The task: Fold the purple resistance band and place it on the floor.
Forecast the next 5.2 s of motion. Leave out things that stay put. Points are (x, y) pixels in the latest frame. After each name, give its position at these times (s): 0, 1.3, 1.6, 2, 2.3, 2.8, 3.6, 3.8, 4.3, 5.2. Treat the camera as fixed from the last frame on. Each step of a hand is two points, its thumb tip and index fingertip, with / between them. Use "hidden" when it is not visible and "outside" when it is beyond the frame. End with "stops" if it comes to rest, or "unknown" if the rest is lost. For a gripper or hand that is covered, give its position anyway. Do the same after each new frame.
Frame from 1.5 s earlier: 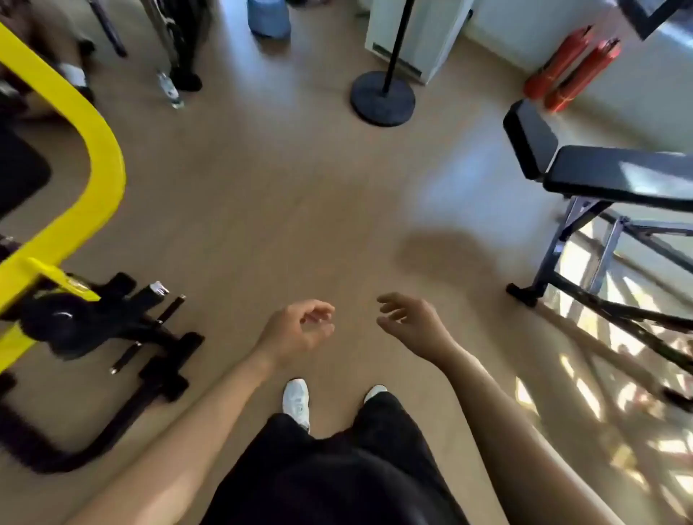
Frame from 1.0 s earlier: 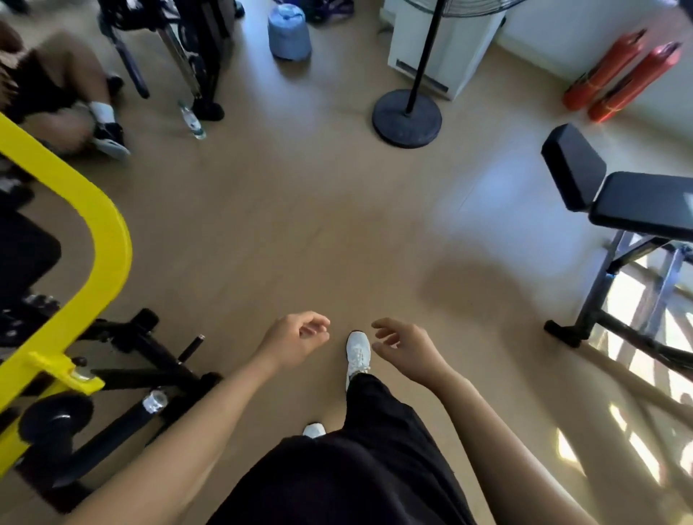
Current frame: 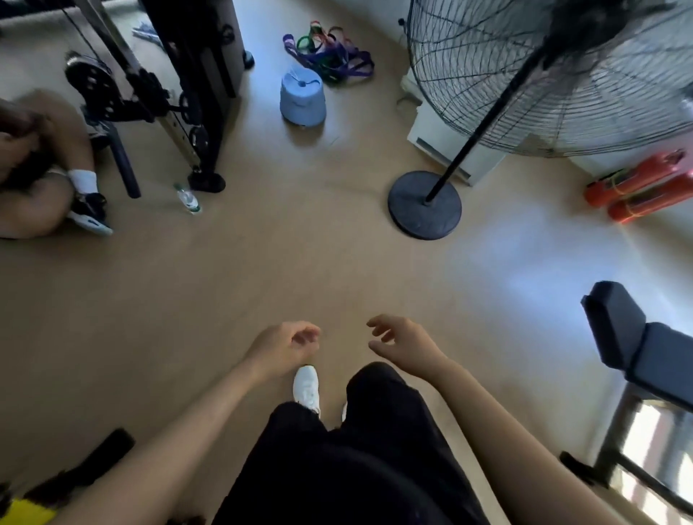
purple resistance band: (334, 61) (334, 61) (334, 61) (334, 61) (334, 61) (334, 61) (334, 62) (335, 60) (334, 23) outside
left hand: (316, 346)/(321, 336) (259, 9)/outside outside outside outside outside (331, 51)/(330, 53) (327, 52)/(329, 53) (324, 4)/(327, 2) outside
right hand: (372, 344)/(369, 328) (314, 7)/(315, 10) outside outside outside outside (337, 53)/(339, 53) (340, 53)/(339, 52) (335, 6)/(338, 4) outside

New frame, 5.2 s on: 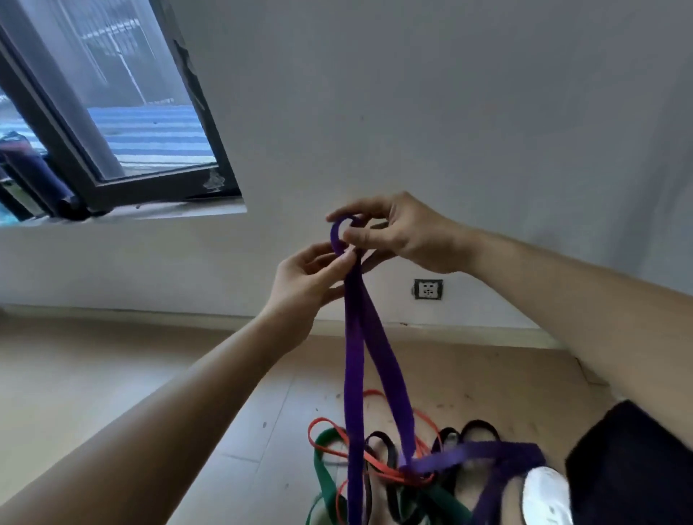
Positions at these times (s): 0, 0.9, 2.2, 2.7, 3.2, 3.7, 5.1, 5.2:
purple resistance band: (363, 346) (380, 337) (381, 325) (376, 292) (354, 305) (358, 306) (348, 331) (350, 326)
left hand: (353, 257)/(353, 251) (400, 296)/(389, 280) (383, 307)/(381, 298) (381, 286)/(383, 280) (352, 231)/(358, 224) (377, 284)/(373, 272) (365, 282)/(356, 269) (354, 290)/(347, 281)
right hand: (350, 237)/(335, 224) (427, 193)/(422, 192) (419, 212)/(409, 203) (482, 161)/(476, 151) (411, 266)/(397, 239) (385, 242)/(375, 232) (372, 261)/(364, 247) (374, 252)/(366, 237)

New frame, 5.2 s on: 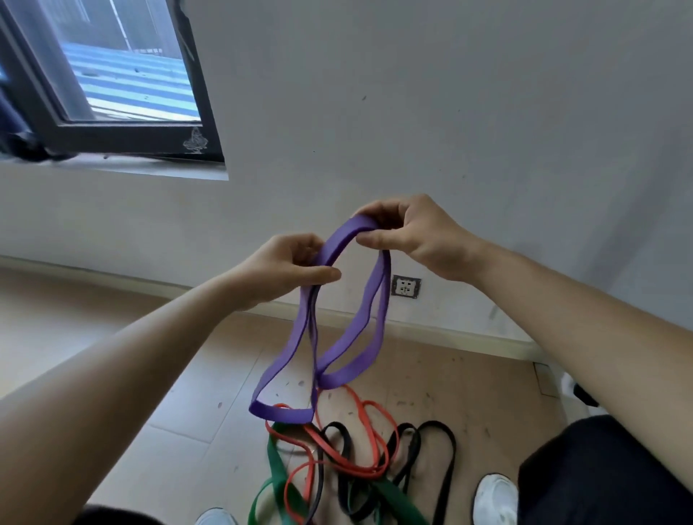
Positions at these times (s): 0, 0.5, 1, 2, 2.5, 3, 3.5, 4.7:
purple resistance band: (325, 314) (372, 292) (347, 330) (374, 292) (388, 291) (340, 277) (370, 317) (389, 302)
left hand: (335, 276)/(329, 266) (337, 253)/(338, 241) (361, 266)/(365, 246) (403, 293)/(396, 258) (398, 307)/(398, 288) (367, 270)/(361, 252) (380, 275)/(375, 257) (395, 291)/(393, 264)
right hand: (361, 240)/(354, 222) (406, 250)/(400, 233) (363, 269)/(364, 253) (404, 180)/(393, 169) (470, 155)/(452, 152) (465, 266)/(456, 252) (379, 297)/(375, 276) (407, 244)/(397, 232)

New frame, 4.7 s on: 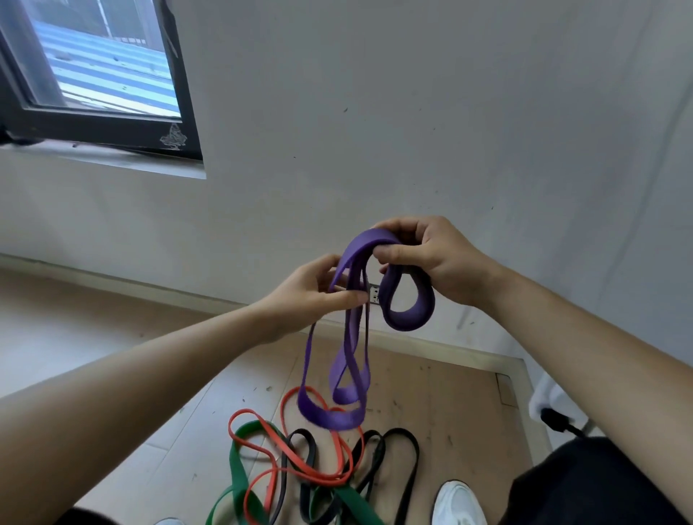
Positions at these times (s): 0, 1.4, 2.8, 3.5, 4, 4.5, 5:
purple resistance band: (357, 308) (346, 334) (371, 306) (363, 317) (395, 328) (397, 325) (355, 348)
left hand: (363, 297)/(364, 272) (343, 302)/(352, 281) (363, 284)/(362, 267) (364, 286)/(363, 267) (423, 341)/(382, 265) (393, 359)/(369, 317) (337, 364)/(333, 349)
right hand: (377, 253)/(369, 241) (372, 305)/(368, 294) (385, 245)/(373, 242) (371, 292)/(366, 268) (391, 270)/(384, 255) (420, 277)/(416, 264) (402, 333)/(398, 322)

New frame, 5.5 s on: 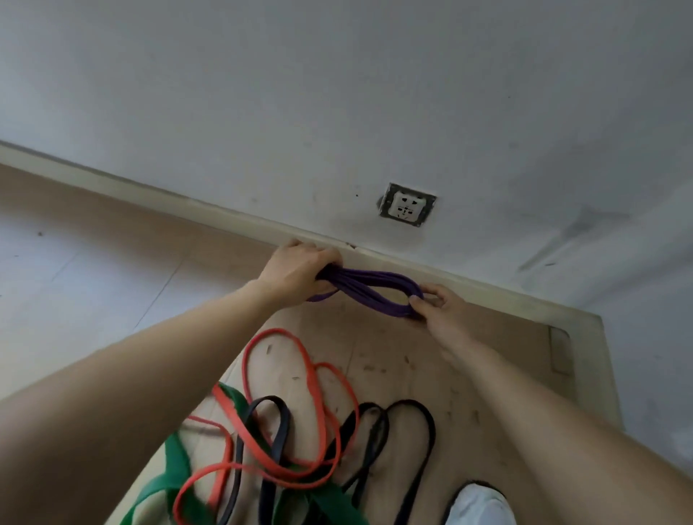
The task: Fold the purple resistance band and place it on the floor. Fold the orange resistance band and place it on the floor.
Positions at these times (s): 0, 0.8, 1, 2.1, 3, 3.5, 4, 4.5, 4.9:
purple resistance band: (366, 289) (354, 304) stops
orange resistance band: (276, 422) (276, 422) (276, 422) outside outside hidden hidden (328, 497) outside
left hand: (333, 282)/(335, 266) (303, 348)/(308, 306) (284, 430)/(287, 404) unknown
right hand: (412, 299)/(413, 290) (400, 337)/(403, 318) (366, 416)/(365, 389) outside unknown

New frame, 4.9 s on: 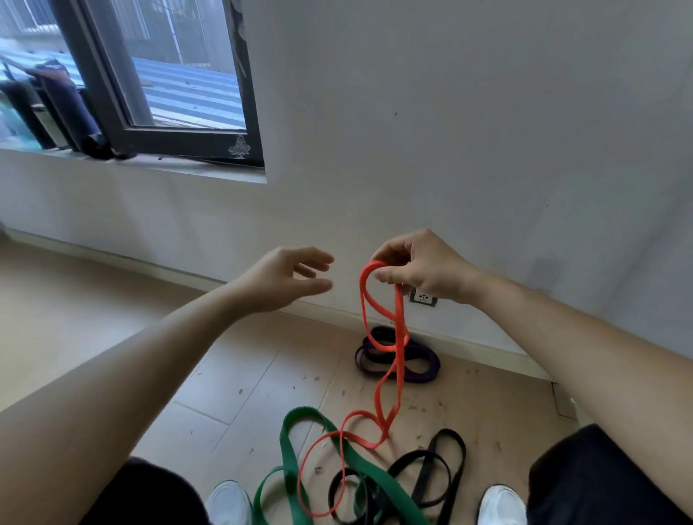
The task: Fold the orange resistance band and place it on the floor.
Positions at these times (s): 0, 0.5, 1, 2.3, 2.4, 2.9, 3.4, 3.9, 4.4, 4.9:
orange resistance band: (384, 363) (372, 344) (381, 316) (366, 345) (363, 335) (343, 334) (351, 365) (338, 305) (365, 299) (349, 351)
left hand: (330, 283)/(334, 260) (357, 258)/(364, 254) (277, 234)/(287, 230) (355, 254)/(363, 249) (344, 244)/(352, 238) (326, 269)/(334, 269) (365, 264)/(360, 267) (309, 218)/(310, 225) (347, 252)/(348, 256) (354, 238)/(361, 242)
right hand: (375, 274)/(372, 268) (373, 295)/(372, 289) (391, 295)/(390, 297) (374, 305)/(379, 303) (377, 310)/(381, 309) (385, 242)/(381, 243) (367, 298)/(366, 291) (378, 257)/(380, 263) (384, 243)/(381, 239) (371, 309)/(368, 303)

